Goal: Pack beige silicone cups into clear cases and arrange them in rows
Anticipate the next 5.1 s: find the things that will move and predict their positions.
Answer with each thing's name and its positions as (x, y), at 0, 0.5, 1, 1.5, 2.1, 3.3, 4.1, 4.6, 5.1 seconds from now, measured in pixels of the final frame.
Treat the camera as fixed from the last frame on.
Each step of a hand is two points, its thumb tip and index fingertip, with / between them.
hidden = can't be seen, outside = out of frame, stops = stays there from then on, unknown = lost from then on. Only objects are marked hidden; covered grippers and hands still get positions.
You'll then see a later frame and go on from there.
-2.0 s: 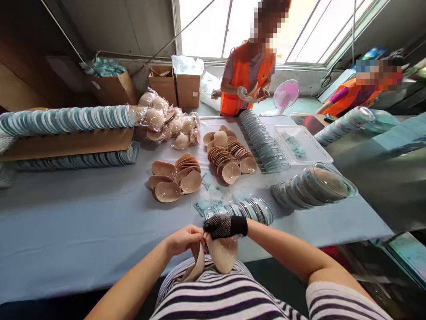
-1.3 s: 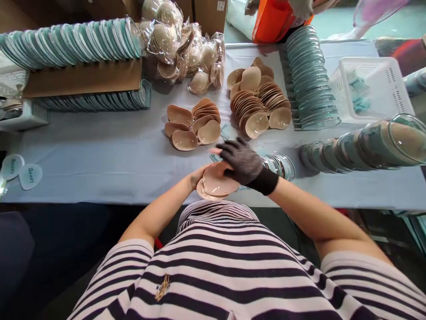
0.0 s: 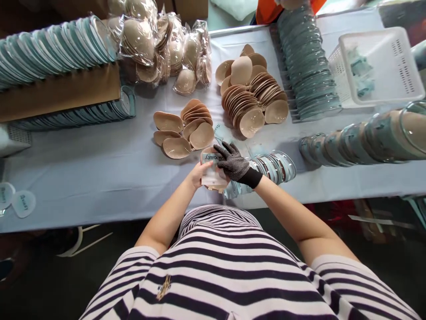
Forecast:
beige silicone cup pair: (214, 172) (241, 163) (264, 194) (248, 190) (247, 185) hidden hidden hidden hidden
beige silicone cup pair: (190, 142) (190, 142) (190, 142) (190, 142) (190, 142) (190, 142) (196, 144) (216, 197) (234, 214)
small teal and white sachet: (213, 166) (236, 166) hidden hidden hidden hidden hidden hidden hidden
left hand: (211, 159)/(216, 159) (235, 163)/(231, 152) (243, 188)/(245, 185) (240, 191)/(248, 177) (240, 192)/(249, 176) (245, 187)/(246, 179) (193, 147)/(192, 150) (214, 184)/(213, 188) (231, 210)/(228, 213)
right hand: (220, 166)/(216, 164) (254, 167)/(252, 157) (265, 202)/(273, 193) (247, 201)/(252, 191) (248, 193)/(249, 190) (247, 185)/(244, 183) unknown

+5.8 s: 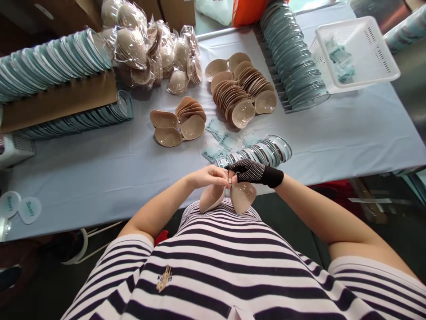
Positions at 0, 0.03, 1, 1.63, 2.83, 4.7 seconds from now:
beige silicone cup pair: (228, 196) (229, 195) (217, 182) (202, 164) (228, 177) hidden
small teal and white sachet: hidden hidden hidden (208, 148) (226, 178) hidden
right hand: (228, 181)/(228, 182) (228, 180)/(229, 181) (228, 163)/(225, 160) (208, 146)/(205, 146) (231, 183)/(232, 173) (233, 186)/(231, 183)

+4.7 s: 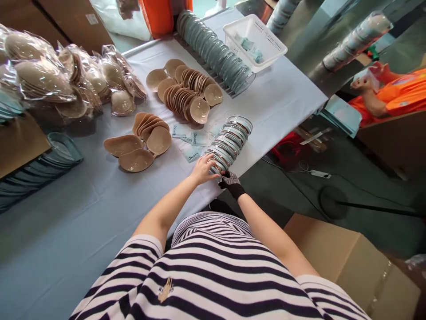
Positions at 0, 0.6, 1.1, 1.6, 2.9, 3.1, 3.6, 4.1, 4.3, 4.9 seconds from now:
short row of clear cases: (228, 147) (229, 147) (247, 146) (251, 147) (249, 148) (250, 148) (252, 145) (251, 144) (251, 146) (253, 142)
left hand: (217, 176)/(216, 165) (221, 177)/(222, 158) (259, 169)/(251, 154) (244, 115)/(243, 118) (248, 115)/(244, 110) (250, 121)/(244, 112) (249, 122)/(246, 114) (254, 119)/(251, 111) (256, 126)/(252, 116) (255, 126)/(251, 115)
right hand: (222, 176)/(219, 174) (234, 161)/(233, 156) (237, 118)/(236, 114) (250, 126)/(247, 126) (256, 123)/(251, 125) (259, 132)/(254, 133) (258, 131)/(261, 135) (247, 123)/(246, 129) (262, 143)/(258, 144) (254, 141)/(251, 144)

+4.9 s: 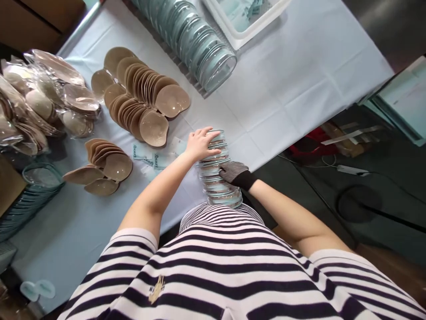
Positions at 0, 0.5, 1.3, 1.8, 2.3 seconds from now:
short row of clear cases: (219, 170) (218, 171) (217, 170) (217, 170) (210, 167)
left hand: (219, 152)/(218, 133) (220, 156)/(216, 134) (220, 157)/(217, 136) (220, 158)/(217, 137) (217, 163)/(213, 142)
right hand: (216, 172)/(217, 172) (234, 167)/(232, 165) (235, 179)/(232, 176) (232, 182)/(237, 189) (203, 181)/(204, 179)

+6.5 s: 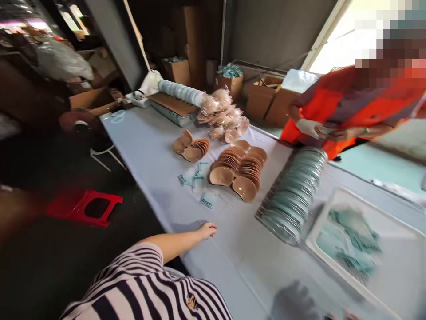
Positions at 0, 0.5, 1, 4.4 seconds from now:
long row of clear cases: (181, 92) (181, 92) (181, 92) (146, 153)
left hand: (216, 234)/(218, 231) (139, 213)/(144, 210) (129, 157)/(131, 164) (142, 137)/(145, 138)

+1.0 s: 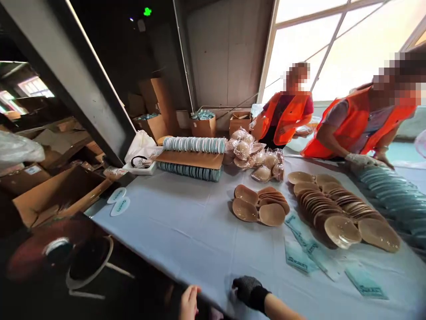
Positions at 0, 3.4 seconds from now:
long row of clear cases: (194, 145) (213, 253)
left hand: (194, 281)/(196, 292) (181, 222)/(182, 220)
right hand: (235, 291)/(226, 288) outside

